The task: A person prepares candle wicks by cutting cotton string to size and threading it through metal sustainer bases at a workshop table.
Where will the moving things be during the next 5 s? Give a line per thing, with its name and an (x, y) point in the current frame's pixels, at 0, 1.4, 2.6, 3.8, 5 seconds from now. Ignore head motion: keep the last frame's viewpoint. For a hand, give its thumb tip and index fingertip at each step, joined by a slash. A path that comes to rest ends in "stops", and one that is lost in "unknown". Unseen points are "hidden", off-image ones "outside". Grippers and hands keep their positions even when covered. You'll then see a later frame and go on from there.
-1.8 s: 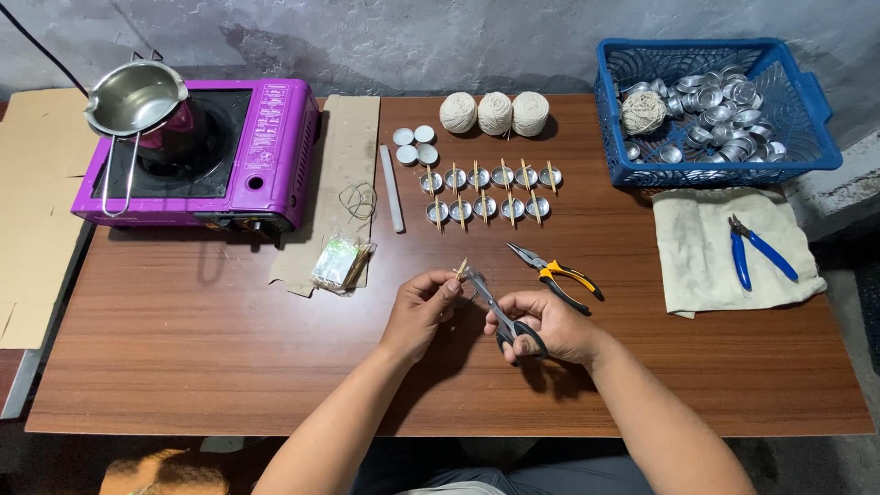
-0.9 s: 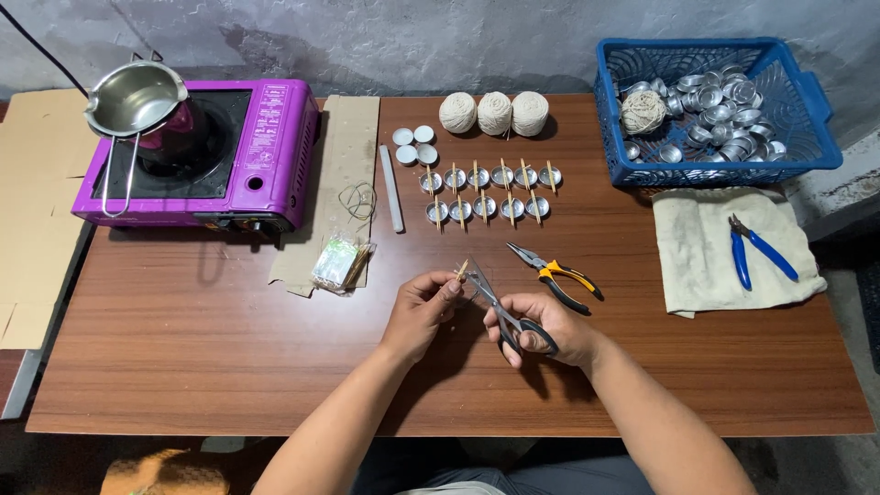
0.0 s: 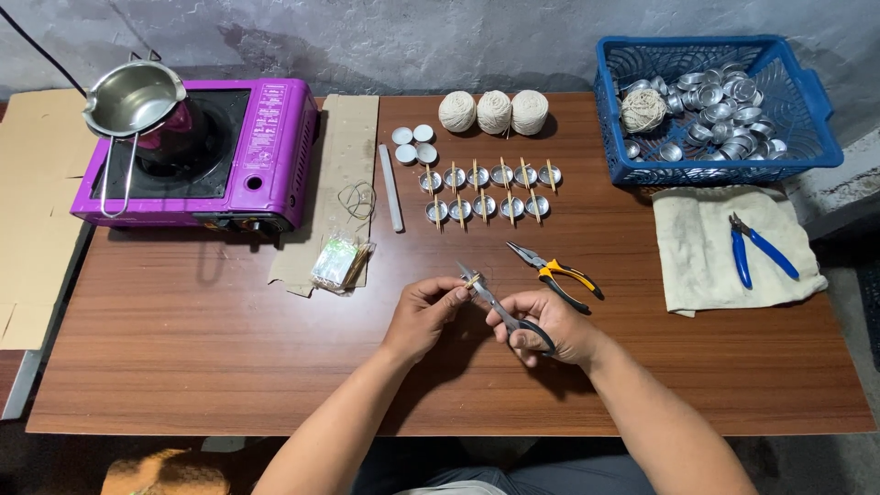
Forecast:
black-handled scissors: (506, 316) (608, 256) (614, 266) stops
wooden toothpick with wick: (470, 283) (460, 273) (489, 301) (485, 299) (482, 288)
left hand: (468, 290)/(471, 284) (462, 289)/(462, 287) (494, 316)/(495, 307) (495, 320)/(492, 315) (492, 313)/(488, 306)
right hand: (506, 340)/(491, 325) (611, 294)/(607, 277) (482, 301)/(483, 304) (483, 301)/(482, 309) (509, 287)/(496, 278)

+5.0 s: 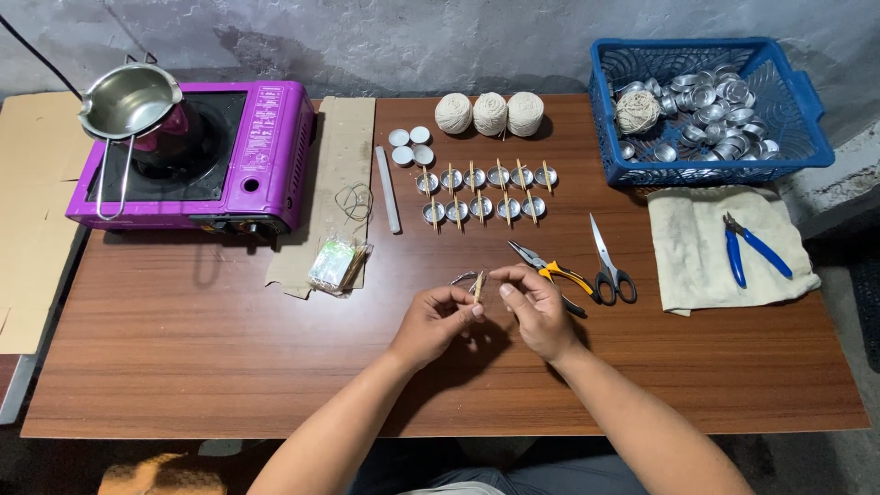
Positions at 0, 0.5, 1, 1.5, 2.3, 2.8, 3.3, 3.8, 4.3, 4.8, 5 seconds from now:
wooden toothpick with wick: (478, 289) (486, 304) (488, 319) (489, 320) (493, 307) (493, 308) (493, 307) (495, 308) (492, 307) (469, 286) (460, 280)
left hand: (489, 313)/(484, 306) (491, 312)/(491, 308) (488, 324)/(495, 316) (488, 326)/(494, 320) (489, 319)/(493, 314) (490, 322)/(491, 316) (490, 322)/(491, 315) (492, 324)/(493, 315) (492, 322)/(492, 315) (475, 300)/(478, 300) (470, 291)/(473, 293)
right hand: (504, 288)/(492, 279) (490, 290)/(487, 293) (490, 312)/(488, 312) (494, 312)/(493, 314) (653, 139)/(652, 135) (697, 146)/(707, 146) (562, 214)/(567, 192) (557, 219)/(569, 184) (555, 218)/(560, 193) (531, 235)/(533, 223) (477, 317)/(473, 309)

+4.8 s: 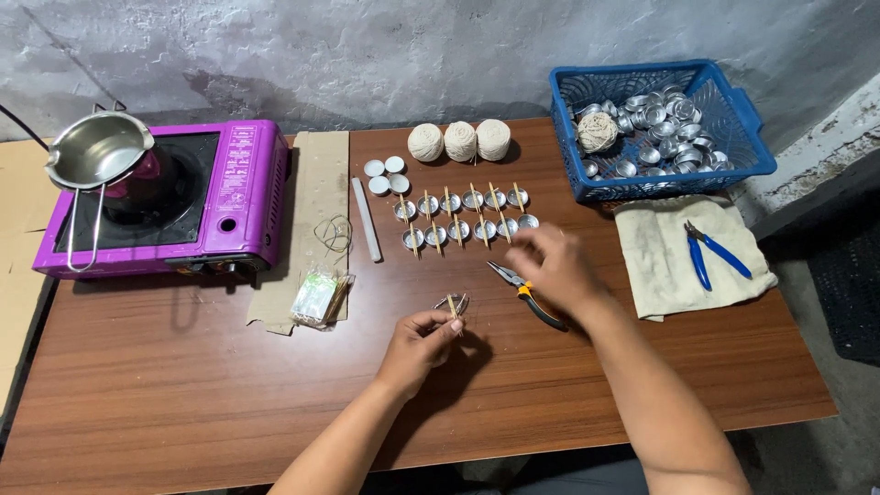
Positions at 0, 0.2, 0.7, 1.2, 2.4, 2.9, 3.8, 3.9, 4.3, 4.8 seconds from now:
wooden toothpick with wick: (452, 308) (443, 303) (498, 262) (533, 227) stops
looped bundle of wick strands: (454, 302) (454, 302) (454, 302) (454, 302) (457, 305) (455, 308) (455, 310) (454, 311) (456, 308) (470, 323)
short white wick string: hidden hidden hidden hidden hidden (464, 306) (465, 310) (470, 304) (500, 260) (492, 264)
left hand: (459, 322)/(462, 322) (453, 314)/(456, 315) (458, 314)/(456, 309) (468, 325)/(465, 318) (464, 339)/(446, 288) (461, 334)/(450, 299) (458, 333)/(450, 301) (458, 332)/(450, 303) (464, 334)/(446, 292) (478, 340)/(464, 309)
right hand: (508, 254)/(509, 243) (462, 339)/(457, 331) (503, 265)/(499, 269) (537, 241)/(537, 249) (510, 262)/(509, 260) (478, 302)/(473, 295) (477, 308)/(472, 305) (487, 303)/(481, 300) (513, 260)/(512, 260) (504, 264)/(504, 263)

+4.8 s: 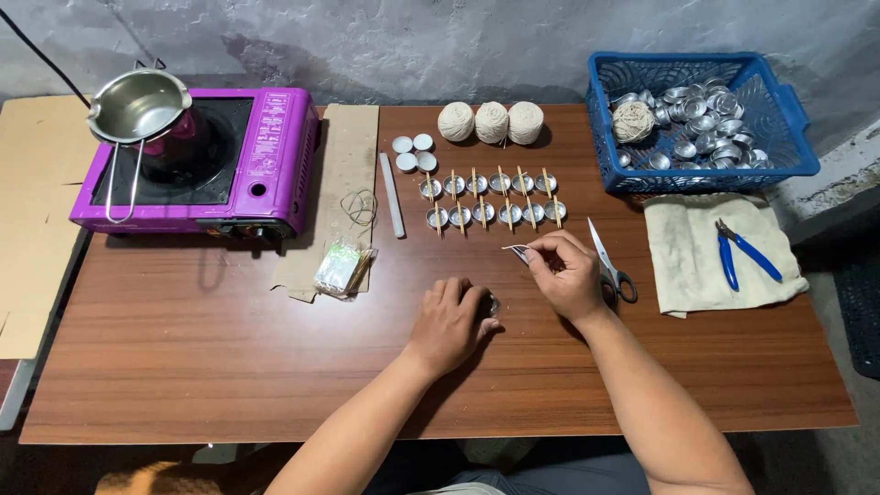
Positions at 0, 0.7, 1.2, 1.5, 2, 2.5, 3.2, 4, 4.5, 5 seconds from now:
short white wick string: (517, 247) (518, 249) (517, 251) (517, 250) (517, 251) (518, 250) (516, 249) (515, 250) (522, 253) (474, 285)
plastic packet of toothpicks: (342, 269) (346, 265) (360, 267) (374, 295) (373, 299) (364, 299) (359, 294) stops
wooden toothpick: hidden hidden hidden hidden hidden hidden (417, 301) (411, 283) (441, 266) (466, 259)
left hand: (496, 323)/(484, 292) (372, 272)/(330, 241) (355, 288)/(345, 244) (362, 316)/(374, 271) (356, 317)/(372, 276) (351, 317)/(365, 279) (407, 306)/(403, 299) (418, 285)/(420, 281) (433, 238)/(426, 226) (472, 257)/(461, 249)
right hand: (529, 248)/(529, 248) (529, 248)/(530, 248) (528, 251)/(528, 251) (528, 250)/(528, 251) (528, 251)/(527, 251) (527, 250)/(526, 250) (528, 249)/(527, 250) (526, 250)/(525, 251) (534, 249)/(531, 249) (481, 289)/(478, 288)

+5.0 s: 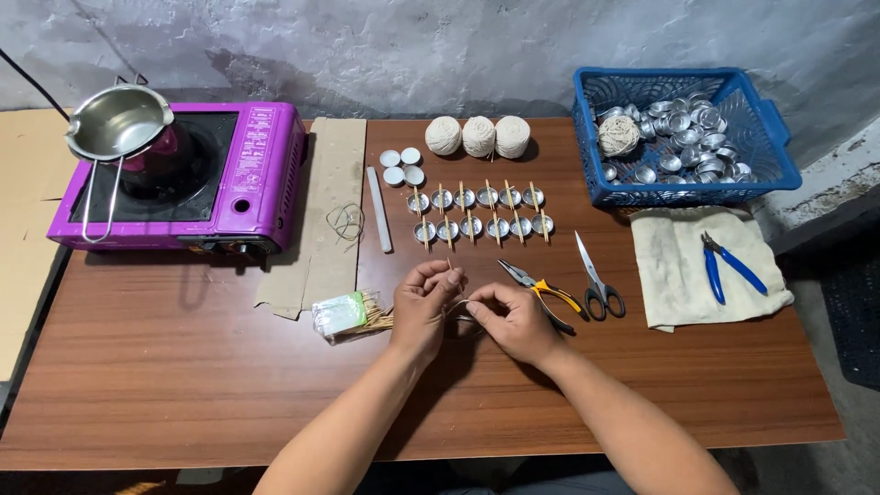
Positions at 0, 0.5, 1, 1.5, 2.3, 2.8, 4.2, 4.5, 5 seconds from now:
short white wick string: (461, 302) (468, 298) (473, 289) (470, 300) (486, 289) (483, 293) (481, 286) (475, 279) (470, 283)
wooden toothpick: (452, 275) (458, 279) (467, 280) (452, 282) (480, 295) stops
left hand: (458, 273)/(448, 265) (462, 280)/(454, 271) (467, 284)/(460, 270) (457, 278)/(447, 267) (478, 301)/(478, 289) (480, 302)/(483, 288) (475, 296)/(478, 286) stops
right hand: (467, 306)/(464, 305) (467, 306)/(467, 303) (475, 294)/(474, 290) (479, 301)/(477, 302) (493, 283)/(491, 282) (488, 286)/(486, 287) (488, 288)/(483, 288) (486, 294)/(480, 293) (485, 298)/(476, 295)

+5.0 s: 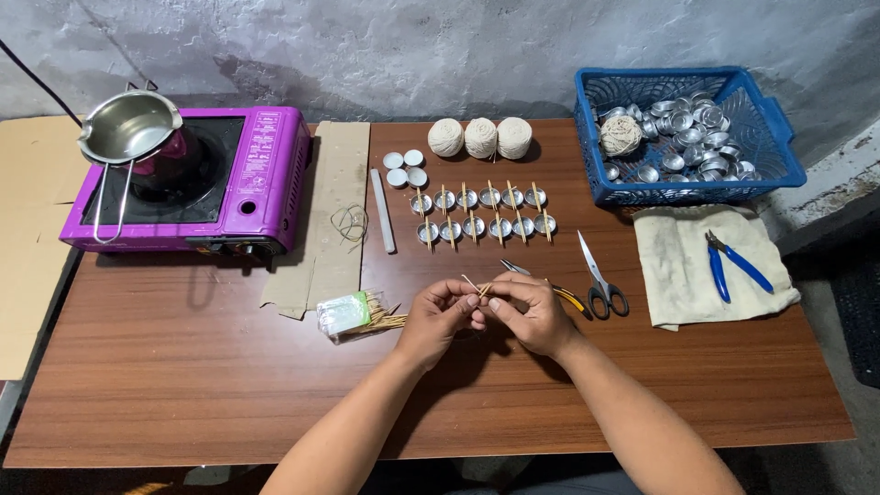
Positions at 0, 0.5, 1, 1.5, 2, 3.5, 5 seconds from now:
short white wick string: (472, 283) (477, 298) (484, 293) (485, 288) (482, 288) (486, 291) (489, 304)
left hand: (477, 295)/(479, 289) (483, 304)/(480, 296) (482, 305)/(487, 299) (483, 300)/(488, 302) (481, 299)/(484, 300) (483, 302)/(489, 303) (489, 308)/(493, 315)

